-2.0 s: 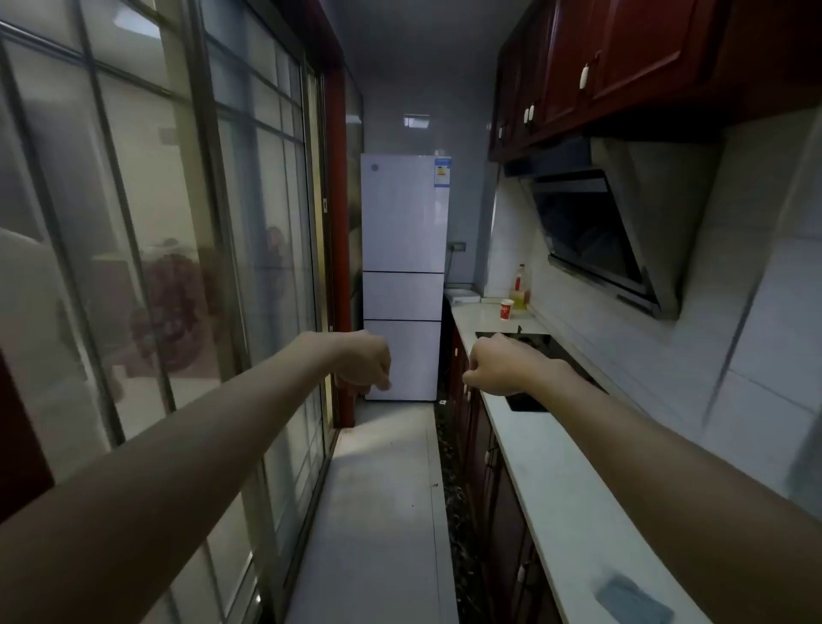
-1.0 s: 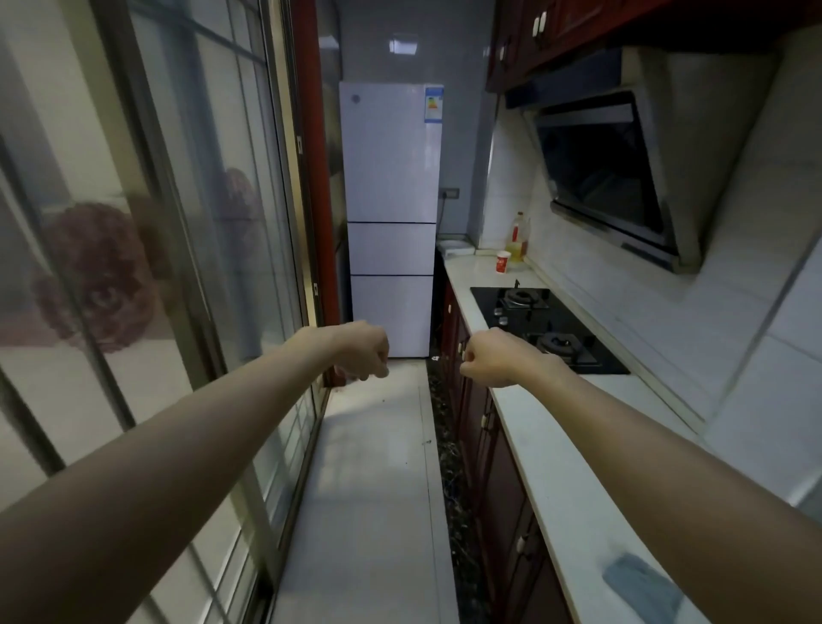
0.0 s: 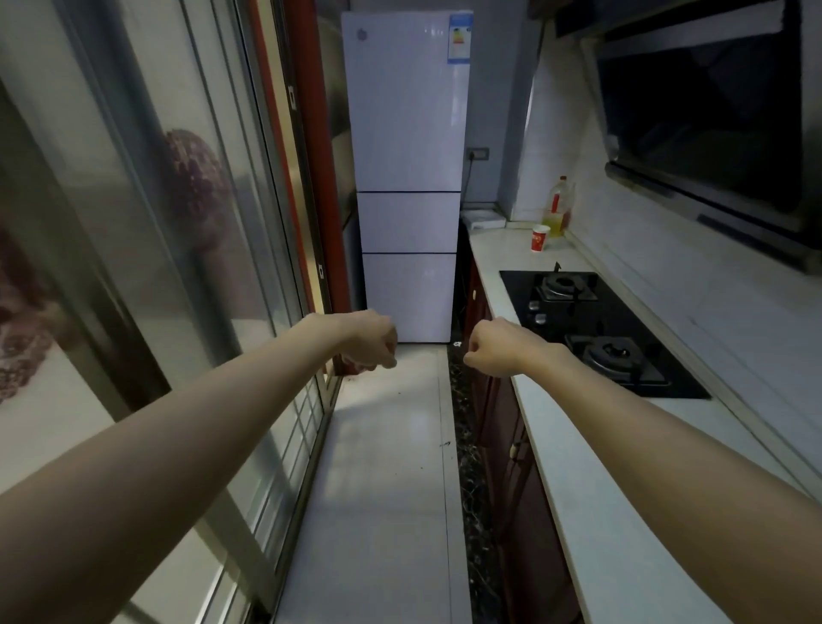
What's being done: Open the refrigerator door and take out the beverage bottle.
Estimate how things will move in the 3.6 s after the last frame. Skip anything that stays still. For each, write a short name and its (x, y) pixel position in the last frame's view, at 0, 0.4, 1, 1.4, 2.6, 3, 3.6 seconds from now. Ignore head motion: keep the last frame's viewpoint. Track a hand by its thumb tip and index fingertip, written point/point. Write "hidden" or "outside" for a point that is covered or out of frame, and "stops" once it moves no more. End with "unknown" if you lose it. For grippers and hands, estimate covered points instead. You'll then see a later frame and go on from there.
left hand: (394, 362)/(384, 363) (384, 299)/(377, 303) (400, 261)/(391, 265) (401, 234)/(393, 239) (366, 205)/(361, 208) (366, 189)/(360, 194) (364, 174)/(362, 178)
right hand: (474, 354)/(488, 365) (438, 298)/(453, 307) (444, 257)/(453, 265) (442, 234)/(449, 241) (400, 201)/(408, 207) (396, 188)/(401, 193) (385, 177)/(391, 182)

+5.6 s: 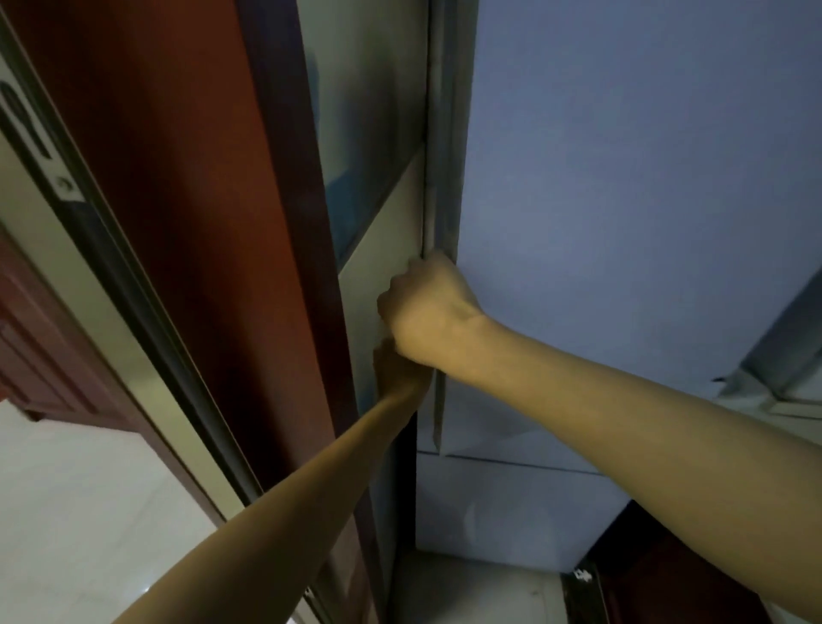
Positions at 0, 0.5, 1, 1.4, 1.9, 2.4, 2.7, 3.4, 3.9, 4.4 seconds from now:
white upper refrigerator door: (610, 193) (729, 234) outside outside outside outside outside stops

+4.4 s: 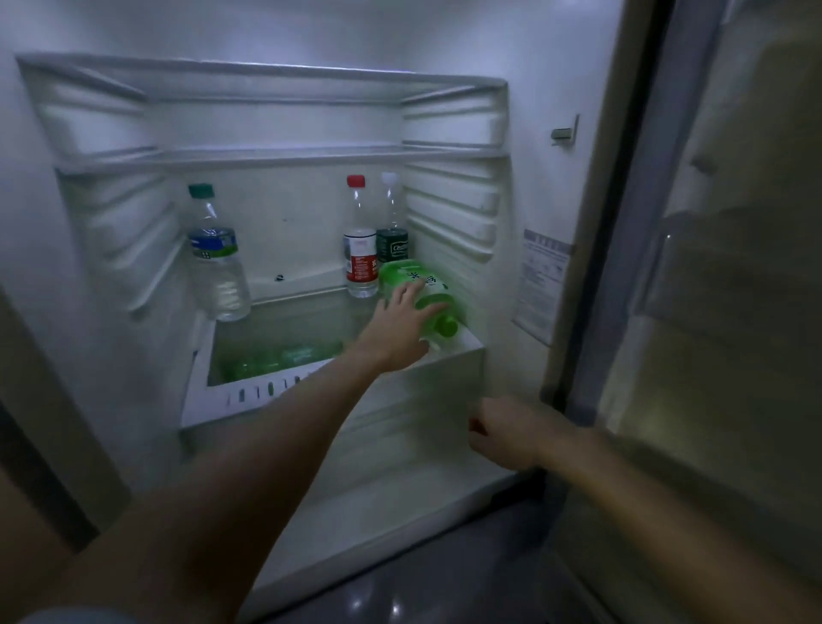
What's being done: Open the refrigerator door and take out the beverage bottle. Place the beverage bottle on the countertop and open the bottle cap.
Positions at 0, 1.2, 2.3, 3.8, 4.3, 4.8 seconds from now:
white upper refrigerator door: (726, 322) (726, 322) (726, 322) outside outside (817, 579)
green beverage bottle: (417, 293) (419, 320) outside hidden hidden hidden
green bottle cap: (446, 327) (446, 331) outside hidden hidden hidden
left hand: (426, 344)/(445, 300) (462, 340)/(462, 317) outside unknown
right hand: (467, 428)/(481, 432) (496, 460)/(511, 467) outside unknown

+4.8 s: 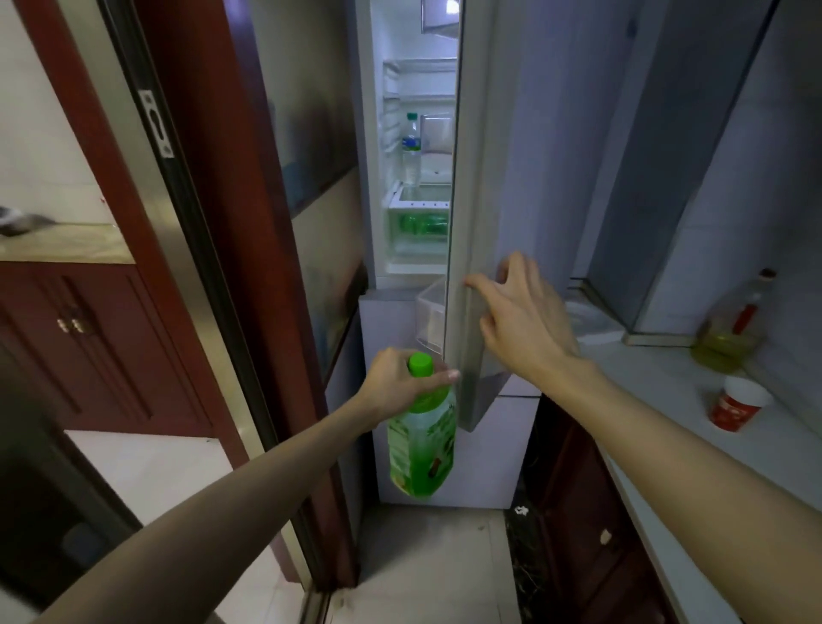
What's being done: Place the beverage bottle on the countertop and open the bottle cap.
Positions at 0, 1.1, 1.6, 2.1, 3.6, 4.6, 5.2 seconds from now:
white upper refrigerator door: (539, 187) (483, 155) (479, 168) (463, 186) (554, 279) hidden hidden
green beverage bottle: (421, 435) (367, 339) (427, 308) (458, 308) (661, 354) (687, 355) (733, 405)
red paper cup: (737, 404) (737, 404) (737, 404) (737, 404) (737, 404) (759, 413) outside
green bottle cap: (420, 364) (365, 296) (419, 274) (460, 279) (677, 335) (715, 346) (787, 404)
left hand: (457, 373)/(443, 380) (388, 297)/(380, 296) (441, 276)/(434, 279) (478, 283)/(471, 286) (695, 349)/(690, 347) (727, 360)/(726, 357) (782, 422)/(788, 420)
right hand: (495, 316)/(476, 281) (459, 253)/(443, 224) (477, 246)/(460, 227) (485, 242)/(462, 225) (738, 421)/(767, 425) (745, 391)/(790, 411) (804, 471)/outside

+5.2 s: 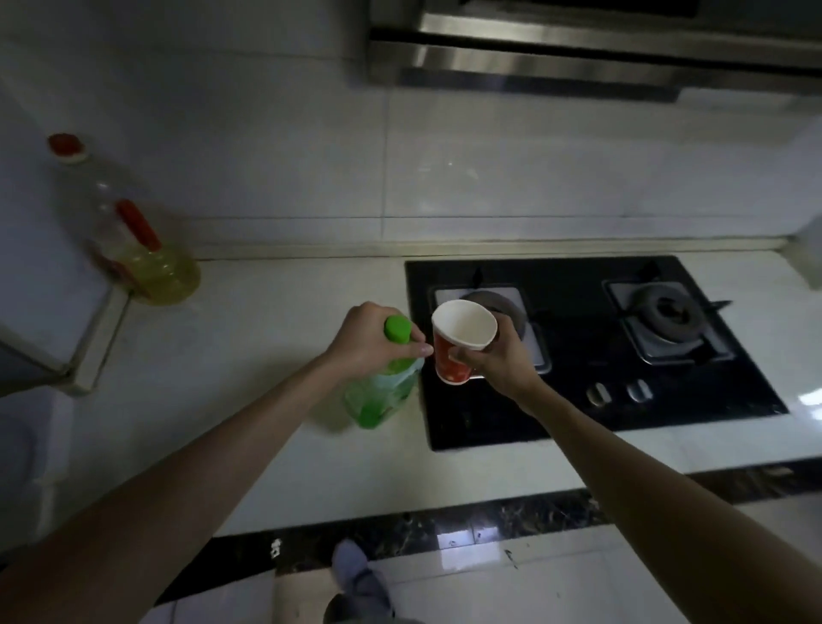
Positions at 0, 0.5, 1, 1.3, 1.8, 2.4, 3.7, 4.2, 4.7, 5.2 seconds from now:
green beverage bottle: (383, 383) (623, 510) outside outside outside outside outside outside outside outside
red paper cup: (461, 341) (716, 482) outside outside outside outside outside outside outside outside
green bottle cap: (398, 328) (650, 433) outside outside outside outside outside outside outside outside
left hand: (430, 353)/(421, 342) (677, 464)/(680, 461) outside outside outside outside outside outside outside outside
right hand: (452, 352)/(482, 316) (708, 487)/(747, 453) outside outside outside outside outside outside outside outside

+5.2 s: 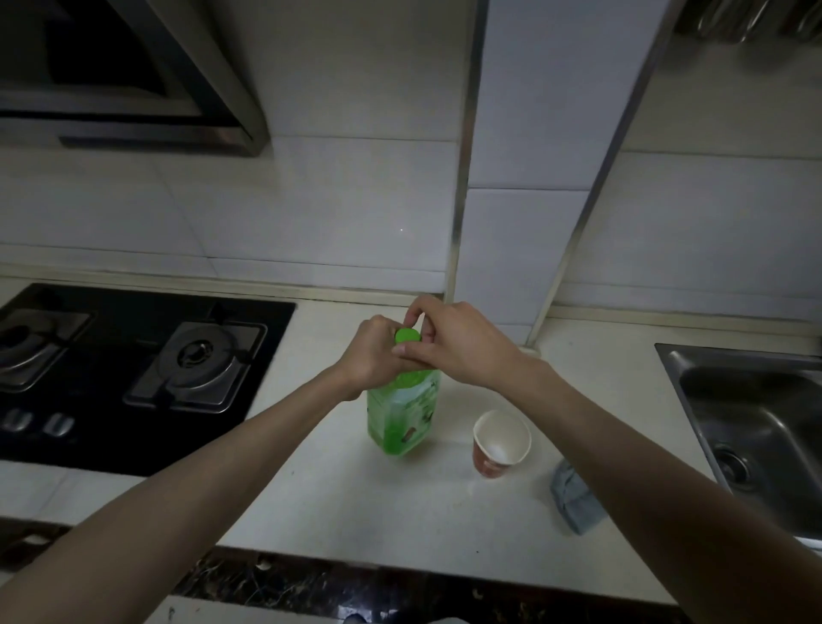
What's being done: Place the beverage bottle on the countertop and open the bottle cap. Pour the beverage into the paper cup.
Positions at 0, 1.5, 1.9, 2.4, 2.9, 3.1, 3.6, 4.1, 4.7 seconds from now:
green beverage bottle: (403, 405) (356, 350) (389, 344) (410, 368) (420, 408) (429, 400) (434, 417) (438, 417) (445, 416)
green bottle cap: (407, 338) (348, 277) (417, 274) (467, 302) (490, 338) (490, 315) (487, 343) (491, 338) (498, 342)
left hand: (429, 368)/(414, 366) (386, 391)/(335, 321) (406, 386)/(365, 328) (415, 419)/(392, 342) (394, 455)/(427, 381) (414, 455)/(425, 374) (432, 468)/(426, 390) (439, 470)/(427, 387) (447, 466)/(434, 386)
right hand: (391, 346)/(408, 324) (331, 280)/(365, 293) (395, 256)/(439, 277) (456, 279)/(490, 322) (461, 303)/(497, 336) (448, 305)/(474, 317) (478, 343)/(459, 342) (461, 341)/(489, 339) (481, 322)/(501, 330)

